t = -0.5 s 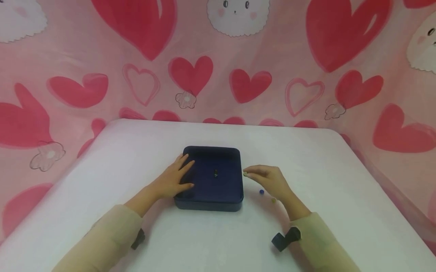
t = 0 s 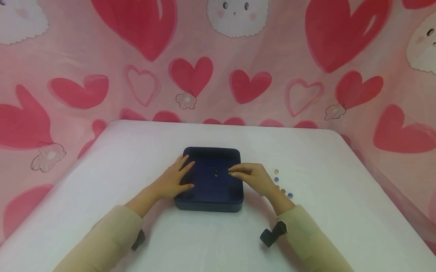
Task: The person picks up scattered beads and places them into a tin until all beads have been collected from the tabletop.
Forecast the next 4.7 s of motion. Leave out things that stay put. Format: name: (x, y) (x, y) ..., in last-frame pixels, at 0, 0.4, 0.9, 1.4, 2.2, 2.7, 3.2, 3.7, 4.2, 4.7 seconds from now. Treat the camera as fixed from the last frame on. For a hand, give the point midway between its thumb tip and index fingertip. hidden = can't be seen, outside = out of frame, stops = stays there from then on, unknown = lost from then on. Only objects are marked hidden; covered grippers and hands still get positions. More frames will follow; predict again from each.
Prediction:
yellow-green glass bead: (230, 173) (222, 173) (213, 177) (209, 179) hidden hidden (215, 186) stops
right hand: (231, 173) (223, 174) (213, 178) (208, 180) (211, 188) (211, 188) (210, 180) (225, 169) (242, 174) (264, 177)

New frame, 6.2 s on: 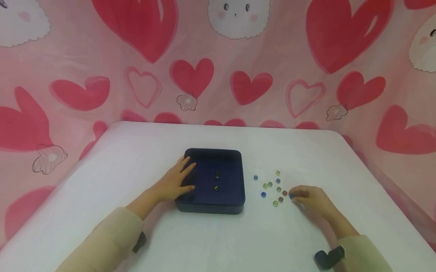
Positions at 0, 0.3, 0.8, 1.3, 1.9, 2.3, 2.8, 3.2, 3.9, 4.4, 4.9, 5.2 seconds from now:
blue glass bead: (292, 196) (292, 196) (286, 192) (270, 183) (240, 175) (228, 177) (216, 178) hidden hidden hidden hidden (216, 178)
right hand: (293, 197) (293, 198) (288, 192) (271, 184) (241, 176) (228, 178) (215, 180) (207, 181) (208, 188) (208, 187) (211, 180) (220, 178)

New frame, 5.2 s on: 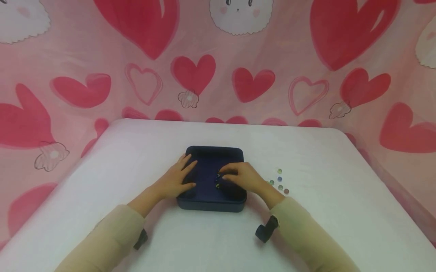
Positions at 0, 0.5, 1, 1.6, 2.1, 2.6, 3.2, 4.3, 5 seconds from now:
red glass bead: (286, 191) (286, 191) (286, 191) (286, 191) (286, 191) (287, 191) (287, 191) (251, 172) (228, 175)
right hand: (221, 176) (238, 175) (257, 175) (277, 180) (287, 185) (288, 191) (288, 191) (252, 172) (228, 175)

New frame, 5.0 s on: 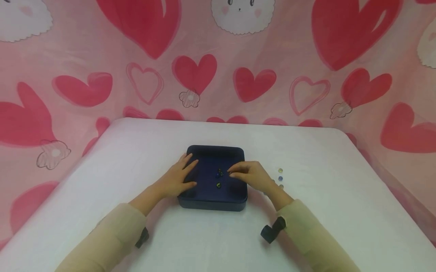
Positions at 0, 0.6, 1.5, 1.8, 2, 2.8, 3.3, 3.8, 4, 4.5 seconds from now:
red glass bead: (229, 174) (218, 176) hidden hidden hidden hidden (217, 185) stops
right hand: (229, 174) (218, 178) (212, 185) (213, 186) (213, 187) (222, 174) (236, 171) (254, 168) (262, 167) (274, 166)

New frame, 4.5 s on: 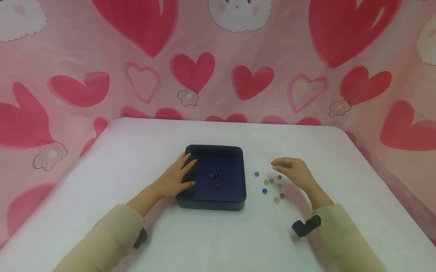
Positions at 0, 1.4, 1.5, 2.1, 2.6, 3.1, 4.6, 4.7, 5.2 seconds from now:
pale yellow glass bead: hidden (279, 168) (279, 169) (272, 166) (254, 162) (235, 163) hidden hidden hidden
right hand: (273, 165) (280, 169) (281, 170) (272, 167) (254, 163) (236, 163) (207, 185) stops

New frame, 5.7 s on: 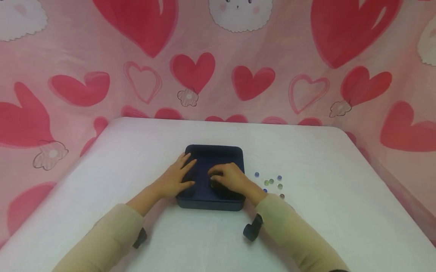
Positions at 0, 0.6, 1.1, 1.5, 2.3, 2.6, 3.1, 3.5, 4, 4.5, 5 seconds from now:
blue glass bead: (279, 178) (279, 178) (279, 178) (279, 178) (279, 178) (279, 177) (279, 177) (280, 177) (274, 172) (260, 168) (248, 167)
right hand: (209, 177) (225, 173) (245, 169) (266, 166) (281, 173) (281, 176) (282, 177) (282, 177) (276, 171) (262, 167) (249, 167)

